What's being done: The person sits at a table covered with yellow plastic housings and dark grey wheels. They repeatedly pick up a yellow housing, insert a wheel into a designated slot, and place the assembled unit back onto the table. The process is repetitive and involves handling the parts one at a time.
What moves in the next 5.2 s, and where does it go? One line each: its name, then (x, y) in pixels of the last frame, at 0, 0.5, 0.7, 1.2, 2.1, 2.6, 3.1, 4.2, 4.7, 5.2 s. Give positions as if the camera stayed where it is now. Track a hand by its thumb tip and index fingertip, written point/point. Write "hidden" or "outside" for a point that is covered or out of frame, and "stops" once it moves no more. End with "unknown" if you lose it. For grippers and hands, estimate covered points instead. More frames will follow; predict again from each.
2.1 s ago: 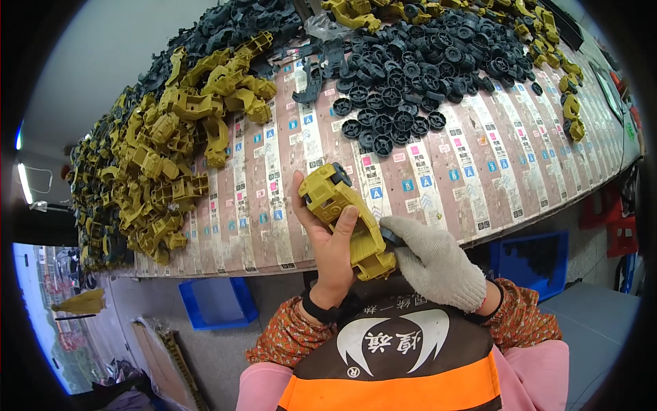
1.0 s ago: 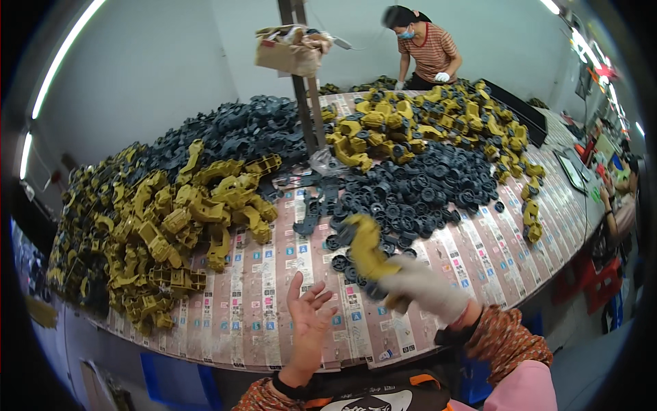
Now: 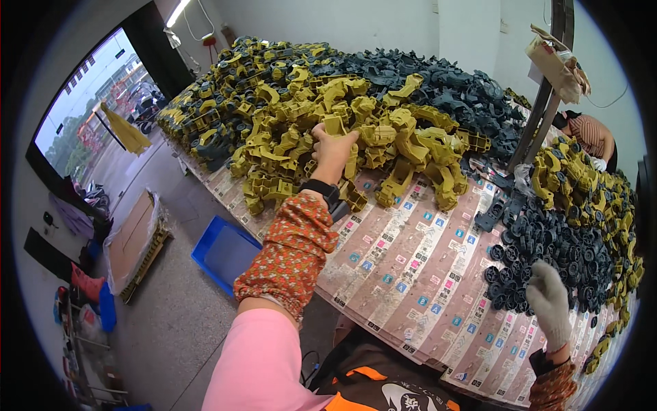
yellow plastic housing: (335, 134) (419, 208) (441, 231) (476, 290) (449, 341) (450, 350) (452, 366) (449, 333) (459, 345) (483, 340)
dark grey wheel: hidden hidden hidden (527, 296) (487, 321) (480, 342) (480, 353) (469, 311) hidden hidden
dark grey wheel: hidden hidden hidden hidden (517, 345) (517, 345) (514, 346) (466, 367) hidden hidden
left hand: (354, 134)/(321, 127) (418, 234)/(407, 195) (432, 264)/(439, 229) (455, 302)/(474, 266) (465, 330)/(465, 308) (460, 355)/(466, 319) (471, 359)/(473, 337) (463, 332)/(456, 301) (466, 353)/(475, 314) (462, 330)/(473, 301)
right hand: (532, 289)/(535, 268) (531, 288)/(546, 264) (517, 283)/(534, 258) (521, 314)/(528, 301) (485, 329)/(491, 314) (471, 359)/(481, 343) (505, 356)/(506, 346) (453, 380)/(465, 360) (480, 371)/(490, 351) (484, 372)/(486, 364)

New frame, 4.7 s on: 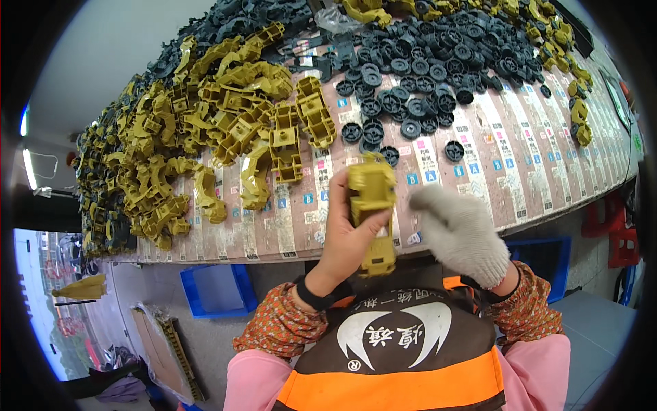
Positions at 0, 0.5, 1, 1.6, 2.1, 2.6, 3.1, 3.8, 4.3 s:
yellow plastic housing: (373, 214) (402, 187) (365, 214) (384, 223) (390, 228) (345, 225) (344, 212) (345, 203) (358, 189)
dark grey wheel: hidden hidden hidden (363, 189) (339, 190) (317, 190) hidden hidden hidden
dark grey wheel: (454, 151) (454, 151) (455, 149) (411, 177) (413, 204) (351, 183) (340, 165) (337, 159) hidden
dark grey wheel: (388, 156) (388, 156) (388, 156) (388, 156) (388, 156) (388, 153) (384, 204) (388, 224) hidden
left hand: (389, 215)/(363, 171) (340, 202)/(350, 161) (362, 183)/(351, 159) (393, 204)/(367, 164) (404, 231)/(381, 180) (346, 196)/(325, 169) (332, 184)/(312, 160) (339, 184)/(294, 158) (358, 178)/(300, 150)
right hand: (423, 223)/(414, 195) (435, 220)/(433, 208) (461, 153)/(466, 142) (413, 188)/(411, 168) (416, 215)/(410, 192) (391, 153)/(397, 146) (391, 208)/(384, 193) (399, 244)/(390, 215) (393, 246)/(397, 196)

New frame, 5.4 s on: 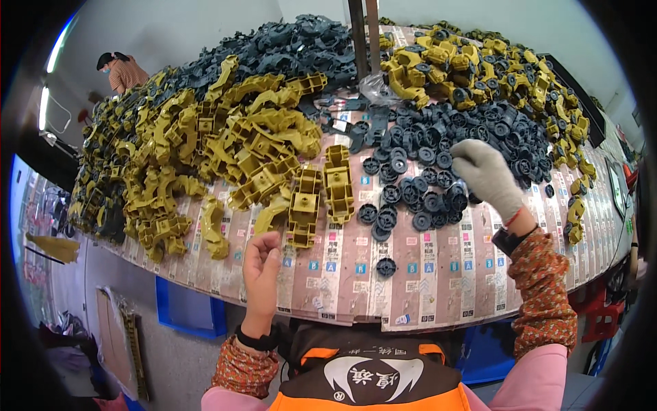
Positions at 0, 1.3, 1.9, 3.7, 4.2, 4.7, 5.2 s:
yellow plastic housing: (304, 206) (306, 189) (336, 274) (365, 315) (340, 307) (325, 291) (327, 289)
dark grey wheel: (386, 267) (386, 267) (386, 267) (386, 267) (386, 267) (375, 294) (366, 314)
dark grey wheel: hidden (416, 260) (399, 261) hidden (355, 283) (331, 256) (330, 253)
left hand: (277, 250)/(277, 236) (296, 190)/(288, 167) (329, 263)/(348, 244) (373, 321)/(357, 280) (348, 303)/(339, 275) (331, 279)/(325, 265) (338, 281)/(317, 258)
right hand: (459, 157)/(457, 150) (422, 271)/(419, 251) (406, 271)/(399, 245) (394, 316)/(390, 292) (395, 259)/(400, 252) (376, 299)/(382, 286) (375, 328)/(371, 304)

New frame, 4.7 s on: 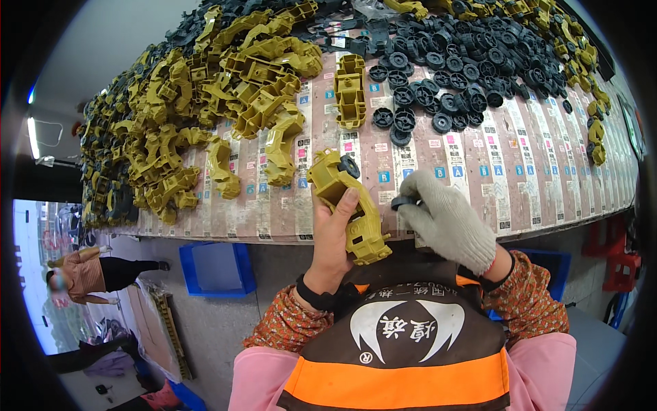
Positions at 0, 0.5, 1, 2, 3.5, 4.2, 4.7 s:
yellow plastic housing: (349, 207) (350, 202) (379, 209) (346, 200) (388, 225) (345, 208) (347, 198)
dark grey wheel: (404, 202) (397, 226) (411, 237) hidden hidden hidden hidden
dark grey wheel: (350, 166) (349, 161) (379, 168) hidden (373, 198) hidden hidden
dark grey wheel: hidden hidden hidden hidden (412, 195) (347, 160) (345, 149)
dark grey wheel: (400, 136) (400, 136) (400, 136) (400, 136) (400, 136) (396, 180) (392, 217)
left hand: (353, 191)/(345, 179) (361, 191)/(335, 171) (400, 219)/(348, 174) (299, 165)/(343, 153) (405, 227)/(379, 171) (333, 177)/(347, 174) (344, 172)/(337, 159)
right hand: (407, 210)/(411, 195) (409, 245)/(402, 215) (415, 250)/(406, 224) (425, 126)/(427, 120) (414, 205)/(416, 187) (430, 166)/(423, 156) (399, 226)/(388, 205)

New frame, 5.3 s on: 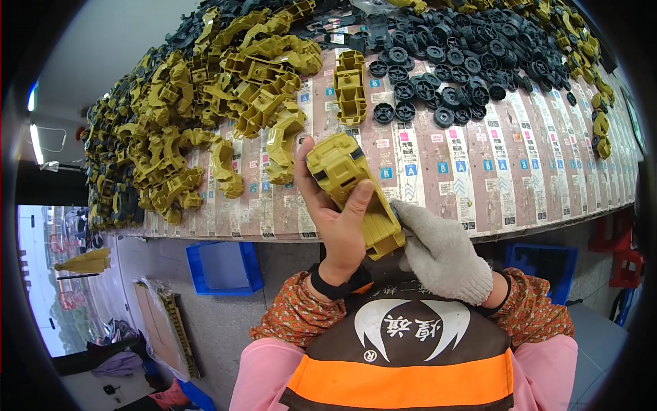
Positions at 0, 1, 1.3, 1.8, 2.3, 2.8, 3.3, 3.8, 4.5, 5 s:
yellow plastic housing: (355, 196) (496, 2) hidden hidden hidden hidden hidden hidden hidden hidden
yellow plastic housing: (350, 88) (350, 88) (350, 88) (346, 77) (363, 197) (311, 183) (347, 204) (367, 205) (372, 205) (371, 200)
dark grey wheel: (383, 113) (383, 113) (383, 113) (383, 113) (383, 113) (384, 127) (386, 158) (385, 166) hidden hidden
left hand: (368, 180)/(305, 143) (321, 176)/(313, 155) (284, 178)/(277, 162) (312, 175)/(308, 155) (358, 187)/(365, 148) (321, 179)/(320, 154) (337, 185)/(353, 175) (379, 197)/(354, 165) (384, 196)/(366, 168) (381, 192)/(363, 164)
right hand: (409, 239)/(396, 209) (502, 7)/(502, 24) outside (336, 109)/(351, 65) (378, 194)/(373, 155) (394, 122)/(393, 110) (387, 164)/(394, 148) (394, 182)/(391, 156) (394, 163)/(389, 153) (390, 83)/(386, 72)

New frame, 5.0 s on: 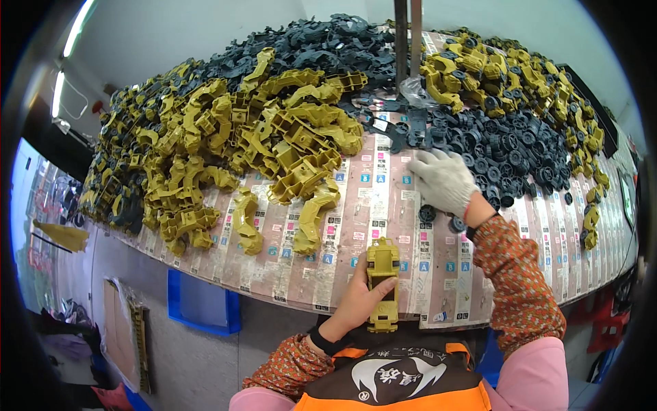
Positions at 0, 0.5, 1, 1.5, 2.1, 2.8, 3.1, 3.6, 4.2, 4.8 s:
yellow plastic housing: (383, 285) (391, 289) (396, 294) (401, 296) (400, 297) (398, 297) (401, 295) (398, 297) (389, 289) (372, 278)
dark grey wheel: (427, 214) (427, 214) (427, 214) (427, 214) (427, 214) (427, 214) (427, 214) (427, 214) (427, 214) (417, 272)
dark grey chassis plate: (417, 127) (415, 117) (413, 121) (350, 31) hidden hidden hidden hidden hidden hidden
dark grey chassis plate: (392, 106) (392, 106) (392, 106) (392, 106) (397, 103) (362, 23) hidden hidden hidden hidden
dark grey chassis plate: (392, 133) (392, 133) (392, 133) (392, 133) (392, 133) (392, 133) (390, 131) (387, 143) (378, 142) (393, 152)
left hand: (394, 279)/(380, 250) (402, 285)/(389, 255) (406, 296)/(398, 264) (407, 303)/(405, 272) (406, 304)/(402, 271) (405, 305)/(399, 272) (406, 305)/(402, 271) (406, 304)/(399, 270) (399, 294)/(388, 259) (371, 259)/(375, 255)
right hand: (418, 180)/(417, 168) (425, 146)/(425, 135) (424, 151)/(428, 140) (371, 37)/(379, 18) (409, 118)/(408, 113) (386, 58)/(376, 56) (401, 123)/(397, 121) (416, 144)/(421, 140) (389, 176)/(391, 167) (424, 277)/(422, 267)

